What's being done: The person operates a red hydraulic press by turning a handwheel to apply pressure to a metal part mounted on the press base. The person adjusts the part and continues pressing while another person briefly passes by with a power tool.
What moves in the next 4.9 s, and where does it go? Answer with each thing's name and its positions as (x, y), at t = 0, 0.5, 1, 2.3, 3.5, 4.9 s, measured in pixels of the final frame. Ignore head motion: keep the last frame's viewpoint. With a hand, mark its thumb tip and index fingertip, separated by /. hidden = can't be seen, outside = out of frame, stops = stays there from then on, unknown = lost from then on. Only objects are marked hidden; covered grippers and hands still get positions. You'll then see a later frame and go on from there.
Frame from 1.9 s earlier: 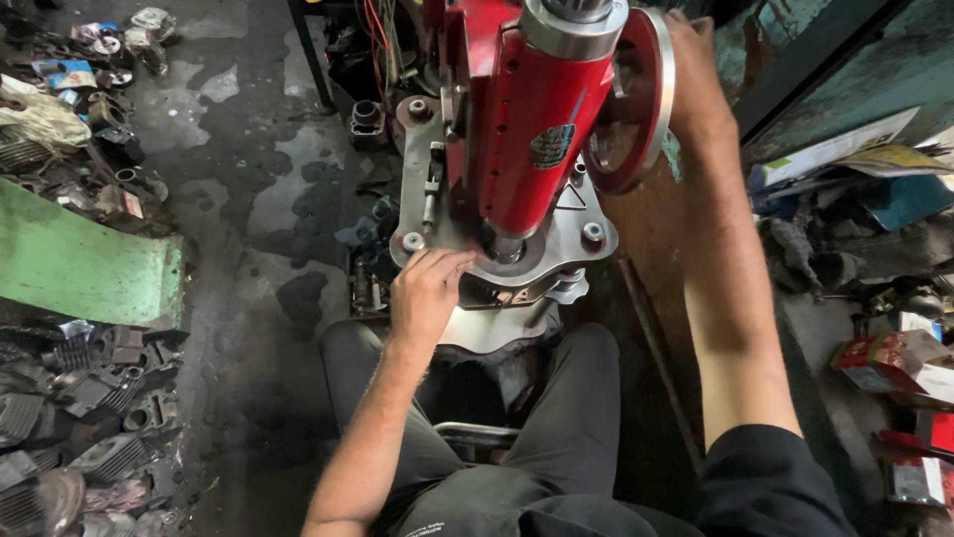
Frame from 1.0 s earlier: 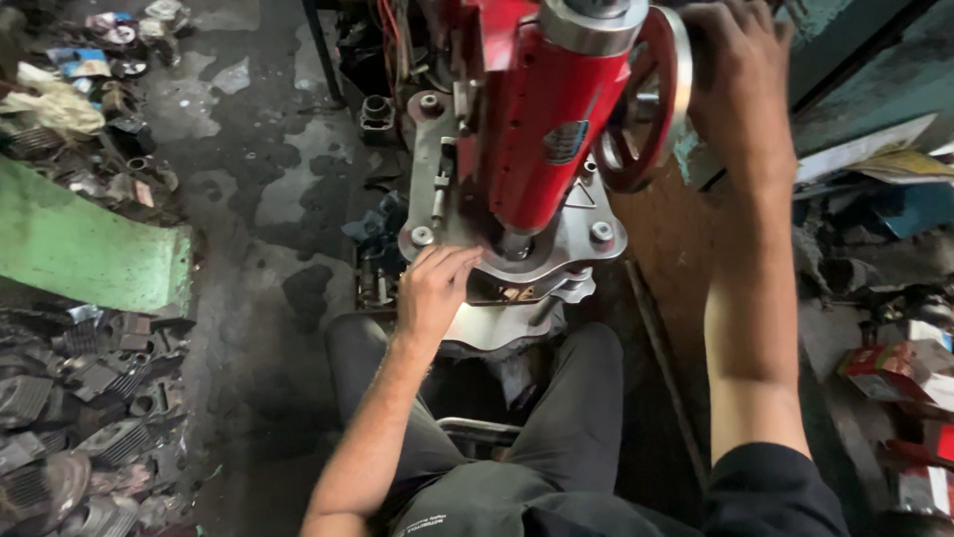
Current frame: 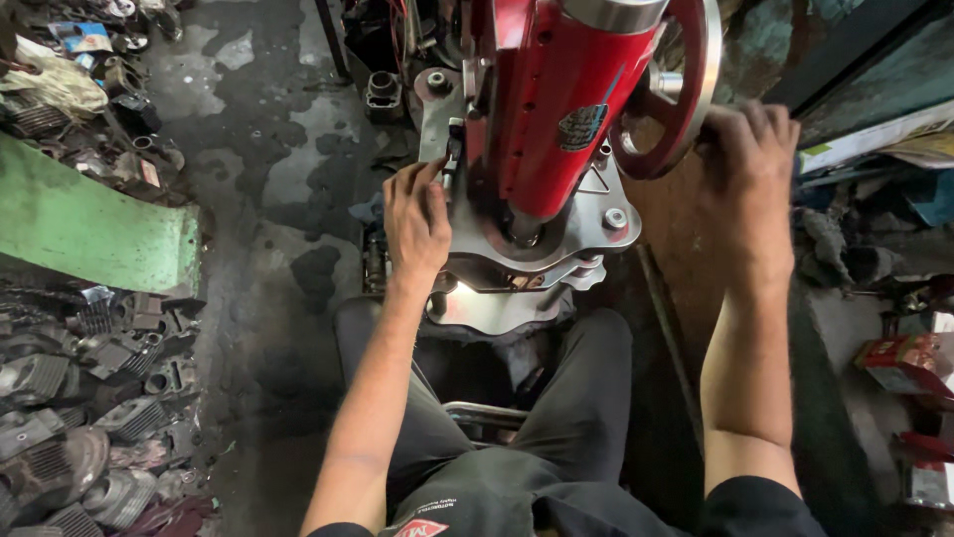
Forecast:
red handwheel with silver rim: (666, 84) (680, 84) (689, 91) (705, 116) (698, 153) (703, 106)
left hand: (437, 182)/(440, 158) (462, 185)/(456, 153) (474, 186)/(467, 155) (479, 203)/(469, 173) (490, 229)/(483, 206) (487, 192)/(465, 160)
right hand: (706, 149)/(700, 128) (683, 181)/(681, 159) (678, 188)/(675, 168) (656, 144)/(649, 125) (717, 111)/(714, 68) (751, 172)/(736, 153)

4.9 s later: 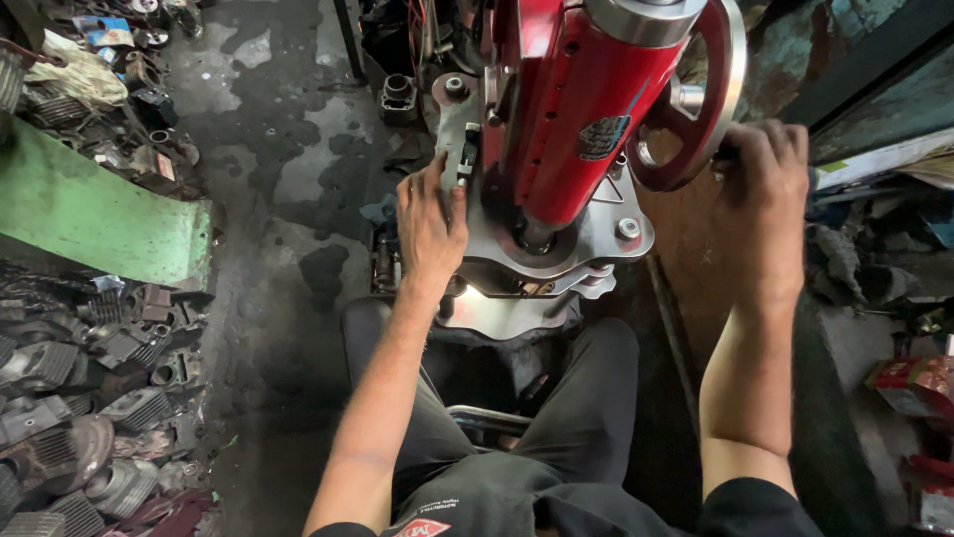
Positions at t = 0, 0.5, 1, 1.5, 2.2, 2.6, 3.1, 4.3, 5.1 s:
red handwheel with silver rim: (686, 95) (693, 66) (701, 53) (706, 32) (703, 69) (695, 59) (687, 64) (679, 81) (693, 51)
left hand: (462, 186)/(441, 152) (454, 165)/(434, 131) (452, 150)/(434, 121) (446, 144)/(430, 116) (445, 168)/(431, 140) (423, 158)/(412, 130) (422, 166)/(413, 141) (420, 174)/(413, 152) (433, 160)/(427, 139)
right hand: (737, 167)/(720, 145) (706, 176)/(695, 147) (692, 168)/(678, 135) (638, 117)/(643, 114) (653, 102)/(650, 82) (644, 34)/outside (653, 56)/outside (752, 2)/outside (730, 70)/(762, 14)

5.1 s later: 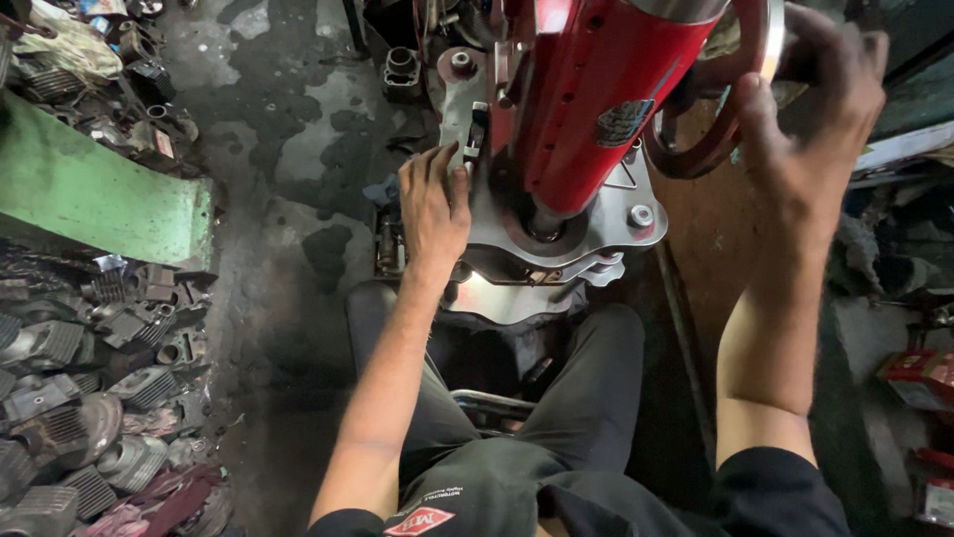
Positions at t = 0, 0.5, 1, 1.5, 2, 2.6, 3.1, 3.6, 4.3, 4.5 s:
red handwheel with silver rim: (713, 72) (729, 20) outside outside (729, 14) (721, 47) (721, 72) (722, 109) stops
left hand: (460, 166)/(453, 145) (455, 137)/(437, 110) (449, 113)/(430, 87) (442, 111)/(423, 84) (445, 129)/(429, 103) (447, 153)/(431, 128) (454, 168)/(438, 144) (480, 193)/(468, 171) stops
right hand: (747, 93)/(777, 38) (735, 94)/(770, 56) (694, 113)/(737, 90) (716, 106)/(719, 87) (676, 113)/(684, 92) (670, 80)/(669, 60) (673, 79)/(694, 33) (696, 69)/(713, 26) unknown

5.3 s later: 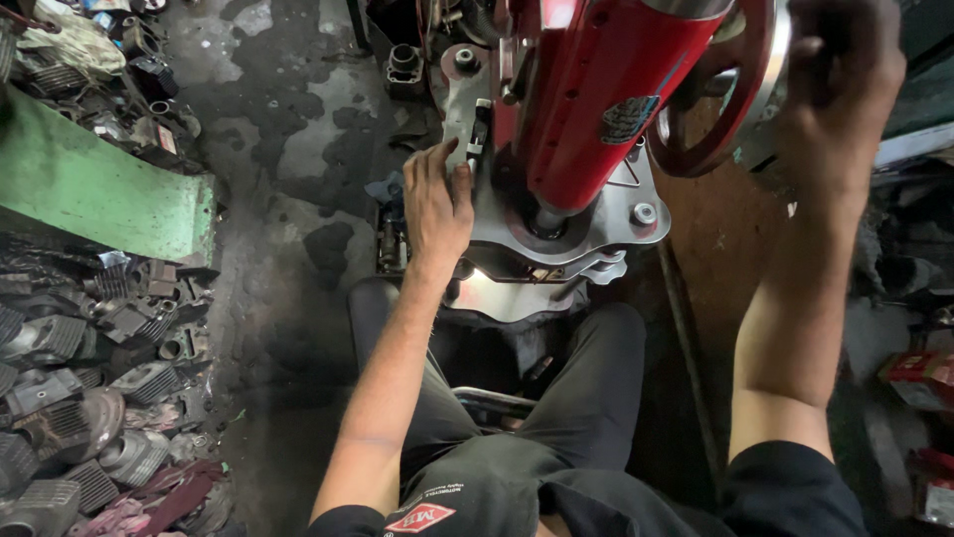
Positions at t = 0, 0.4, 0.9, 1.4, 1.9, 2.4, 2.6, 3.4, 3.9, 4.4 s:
red handwheel with silver rim: (718, 73) (714, 55) (709, 44) (712, 40) (712, 39) (716, 41) (716, 39) (723, 123) (713, 151) (712, 172)
left hand: (462, 163)/(451, 140) (451, 155)/(439, 130) (443, 150)/(431, 125) (441, 144)/(429, 121) (437, 144)/(426, 121) (436, 146)/(425, 119) (433, 147)/(423, 118) (465, 205)/(455, 177) (466, 227)/(458, 204) (475, 242)/(469, 220)
right hand: (816, 36)/(812, 19) (797, 65)/(794, 53) (749, 117)/(748, 100) (712, 136)/(716, 130) (694, 153)/(697, 130) (683, 149)/(683, 112) (672, 137)/(671, 104) (669, 149)/(677, 124) (672, 153)/(694, 120) (688, 145)/(699, 113)

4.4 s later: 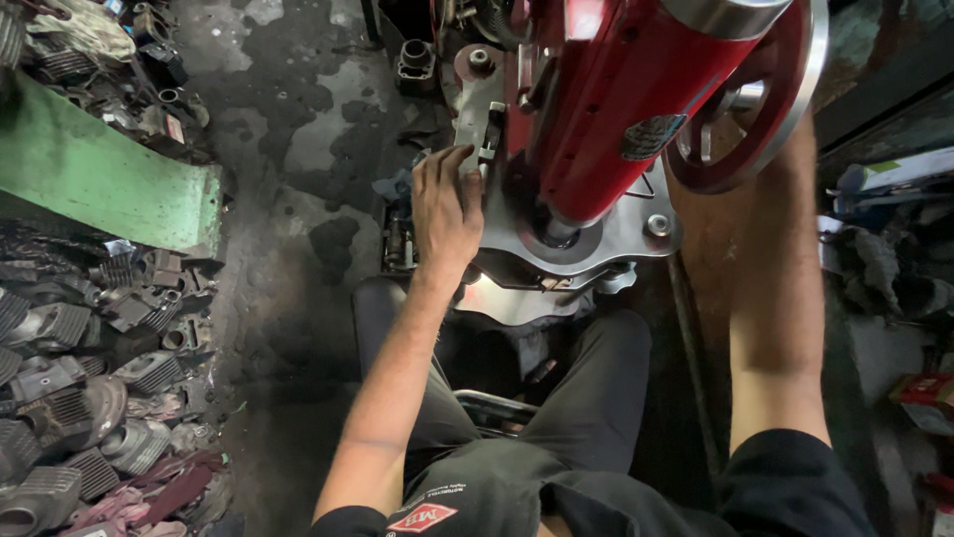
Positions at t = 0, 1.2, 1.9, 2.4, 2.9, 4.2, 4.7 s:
red handwheel with silver rim: (747, 88) (738, 82) (742, 90) (753, 108) (765, 102) (793, 71) (788, 94)
left hand: (474, 170)/(467, 147) (461, 164)/(456, 141) (481, 166)/(478, 145) (502, 174)/(498, 154) (510, 162)/(506, 143) (517, 144)/(513, 123) (516, 167)/(513, 145)
right hand: (721, 53)/(733, 19) (804, 27)/outside (831, 66)/(822, 54) (832, 106)/(833, 83) (831, 109)/(834, 91) (732, 123)/(737, 111) (746, 110)/(764, 74)

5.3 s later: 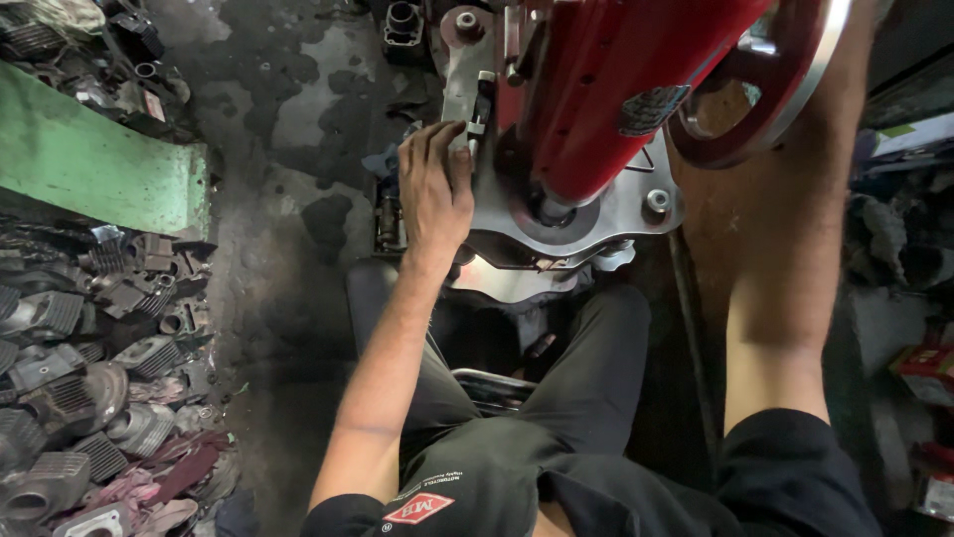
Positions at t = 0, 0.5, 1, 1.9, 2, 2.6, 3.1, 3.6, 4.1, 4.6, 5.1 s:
red handwheel with silver rim: (757, 52) (749, 61) (754, 53) (782, 36) (786, 37) (782, 52) (775, 78) (773, 93) (772, 102) (765, 93) (763, 82)
left hand: (460, 148)/(458, 124) (464, 149)/(463, 128) (467, 144)/(466, 123) (492, 131)/(488, 110) (494, 130)/(489, 110) (489, 142)/(487, 121) (493, 158)/(492, 137) (497, 169)/(496, 148) (499, 173)/(498, 153) (494, 170)/(492, 150) (490, 164)/(490, 144)
right hand: (780, 15)/outside (828, 23)/(834, 7) (850, 69)/(838, 46) (747, 141)/(747, 134) (742, 138)/(743, 121) (714, 91)/(727, 66) (740, 80)/(759, 43) (756, 68)/(777, 28) (792, 60)/(810, 25) (829, 44)/(840, 12) (855, 54)/(857, 26)

